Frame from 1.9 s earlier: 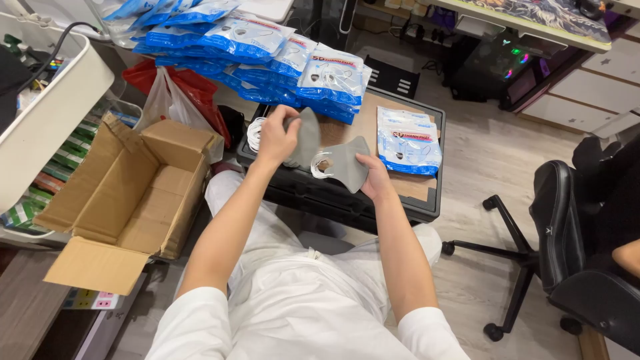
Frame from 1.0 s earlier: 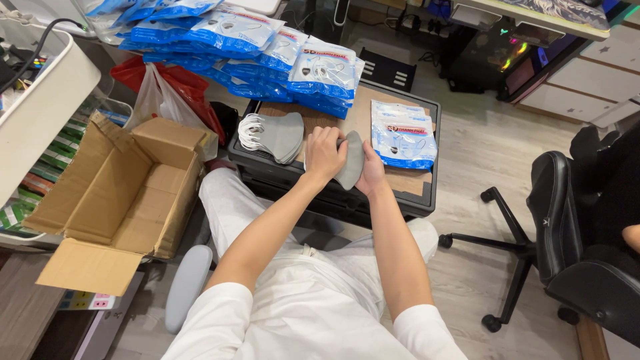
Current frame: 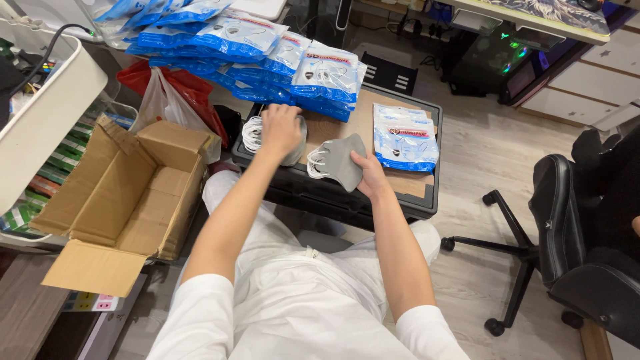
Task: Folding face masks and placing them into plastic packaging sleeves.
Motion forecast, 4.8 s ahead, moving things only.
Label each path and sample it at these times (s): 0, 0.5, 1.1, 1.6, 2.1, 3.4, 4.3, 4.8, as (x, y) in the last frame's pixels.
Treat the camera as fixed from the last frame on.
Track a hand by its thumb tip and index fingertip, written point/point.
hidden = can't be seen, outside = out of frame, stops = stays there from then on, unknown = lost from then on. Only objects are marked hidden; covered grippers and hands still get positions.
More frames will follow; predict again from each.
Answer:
bunch of grey face masks: (340, 162) (339, 161) (340, 161) (354, 167) (348, 165) (348, 164) (338, 161) (338, 162)
grey face mask: (290, 138) (289, 134) (293, 124) (338, 160) (344, 161) hidden hidden hidden
left hand: (298, 121)/(300, 114) (292, 130)/(285, 116) (284, 108)/(287, 108) (338, 145)/(334, 141) (340, 145)/(336, 141) (347, 146)/(343, 140) (293, 132)/(289, 121) (294, 133)/(288, 119)
right hand: (349, 152)/(348, 144) (349, 151)/(348, 144) (350, 151)/(349, 143) (349, 151)/(348, 142) (364, 142)/(347, 141) (352, 147)/(346, 145) stops

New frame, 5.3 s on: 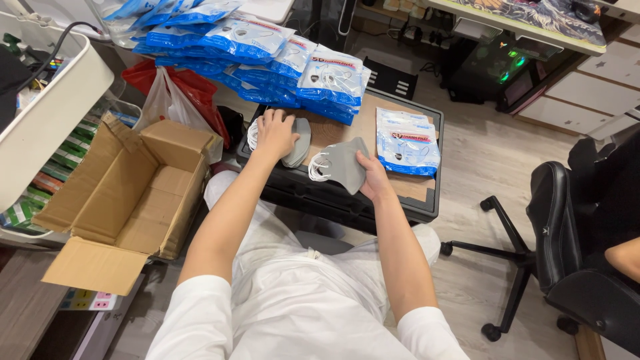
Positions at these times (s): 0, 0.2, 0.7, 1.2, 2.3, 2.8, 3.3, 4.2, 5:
grey face mask: (294, 140) (294, 140) (295, 139) (326, 145) (353, 162) (354, 163) hidden hidden hidden
blue and white plastic mask sleeve: (408, 147) (408, 147) (408, 147) (408, 147) (408, 147) (408, 147) (408, 147) (406, 146) (365, 145)
left hand: (297, 136)/(291, 118) (297, 136)/(291, 119) (290, 128)/(290, 123) (325, 132)/(328, 124) (350, 151)/(347, 141) (352, 154)/(347, 144) (359, 139)/(352, 127) (405, 174)/(410, 163) (334, 129)/(338, 136)
right hand: (356, 151)/(351, 147) (355, 151)/(351, 147) (356, 150)/(351, 146) (355, 149)/(350, 144) (371, 145)/(351, 145) (370, 145)/(350, 145) (348, 157)/(349, 147) (404, 170)/(404, 154) (358, 145)/(360, 129)

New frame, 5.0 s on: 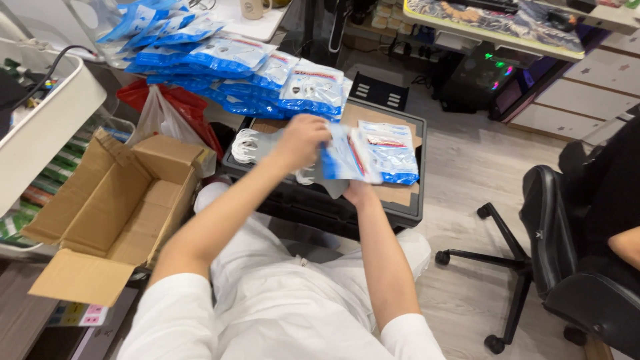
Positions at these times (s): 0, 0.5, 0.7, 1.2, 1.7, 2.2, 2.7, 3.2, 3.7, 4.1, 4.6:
bunch of grey face masks: (325, 179) (340, 172) (336, 174) (336, 177) (333, 183) (329, 186) (329, 184) (332, 185) (343, 176) stops
blue and white plastic mask sleeve: (350, 154) (293, 155) (289, 154) (291, 156) (289, 169) (291, 163) (296, 161) (297, 166) (302, 161) (308, 176) (304, 174)
left hand: (322, 140)/(325, 146) (341, 172)/(320, 148) (316, 161)/(316, 149) (312, 174)/(316, 168) (319, 182)/(321, 175) (308, 181)/(312, 163) (322, 181)/(320, 167) (321, 183)/(320, 170) (316, 175)/(319, 180) (321, 189)/(325, 186) (313, 181)/(310, 179)
right hand: (345, 154)/(348, 140) (339, 166)/(340, 154) (335, 167)/(337, 157) (342, 173)/(341, 163) (337, 177)/(334, 168) (333, 179)/(331, 168) (323, 176)/(323, 168) (327, 180)/(327, 176) (337, 180)/(340, 176) (340, 181)/(347, 170) (335, 181)/(341, 169)

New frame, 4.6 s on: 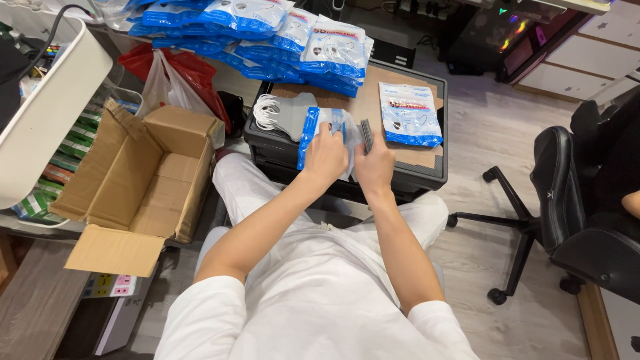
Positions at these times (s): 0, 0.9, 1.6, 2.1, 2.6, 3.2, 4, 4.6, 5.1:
bunch of grey face masks: (365, 139) (366, 145) (386, 140) (387, 143) (382, 148) (382, 150) (388, 151) (392, 152) hidden
blue and white plastic mask sleeve: (328, 140) (330, 129) (342, 130) (346, 136) (344, 140) (348, 132) (377, 130) (378, 134) (375, 136)
left hand: (337, 147)/(334, 145) (351, 158)/(358, 134) (359, 151)/(378, 131) (369, 150)/(375, 147) (369, 147)/(377, 139) (371, 146)/(382, 143) (364, 179)/(385, 146) (362, 161)/(377, 141) (367, 162)/(385, 146)
right hand: (361, 146)/(365, 134) (359, 146)/(363, 134) (371, 141)/(394, 130) (367, 145)/(379, 134) (361, 146)/(371, 138) (365, 146)/(367, 149) (374, 144)/(378, 151) (361, 146)/(373, 139) (368, 148)/(371, 145)

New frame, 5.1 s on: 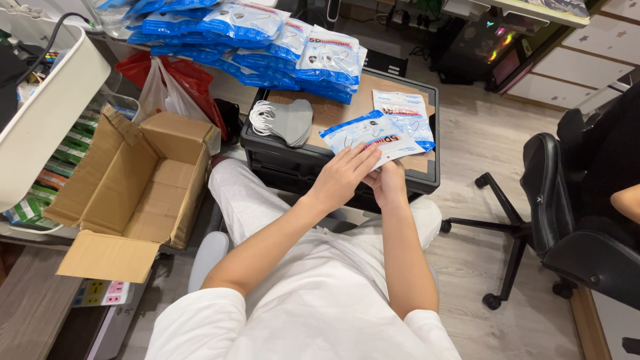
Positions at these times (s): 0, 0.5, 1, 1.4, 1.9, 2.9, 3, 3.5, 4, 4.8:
blue and white plastic mask sleeve: (371, 141) (365, 152) (365, 164) (353, 176) (349, 177) (338, 186) stops
left hand: (362, 166)/(380, 150) (352, 167)/(377, 155) (345, 157)/(353, 137) (343, 156)/(343, 159) (330, 160)/(333, 160) (346, 170)/(342, 174) (342, 165)/(338, 168) (339, 164)/(334, 167) (338, 164)/(332, 166) (342, 169)/(337, 173)
right hand: (364, 153)/(367, 150) (379, 156)/(373, 156) (384, 162)/(391, 141) (372, 170)/(380, 170) (380, 178)/(382, 178) (347, 176)/(350, 179) (347, 177)/(352, 176) (350, 181)/(356, 177) (363, 176)/(367, 180) (354, 181)/(358, 181)

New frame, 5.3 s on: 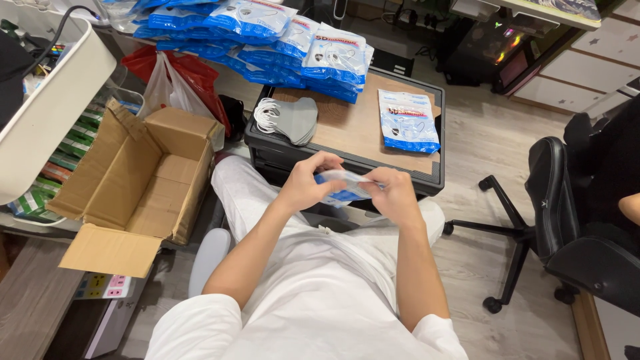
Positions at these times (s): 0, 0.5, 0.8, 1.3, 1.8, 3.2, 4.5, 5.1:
blue and white plastic mask sleeve: (344, 187) (338, 178) (334, 155) (301, 84) outside (162, 211) stops
grey face mask: (292, 118) (292, 118) (292, 118) (292, 118) (292, 118) (297, 117) (356, 135) (351, 134)
left hand: (347, 186)/(342, 164) (326, 189)/(321, 163) (319, 177)/(317, 156) (270, 104)/(274, 99) (143, 11)/outside (302, 118)/(293, 103) (360, 131)/(353, 124) (302, 121)/(297, 105)
right hand: (359, 184)/(361, 182) (353, 183)/(360, 174) (349, 164)/(359, 148) (367, 147)/(374, 138) (371, 144)/(373, 141) (373, 123)/(362, 120) (353, 138)/(352, 128) (356, 136)/(356, 124)

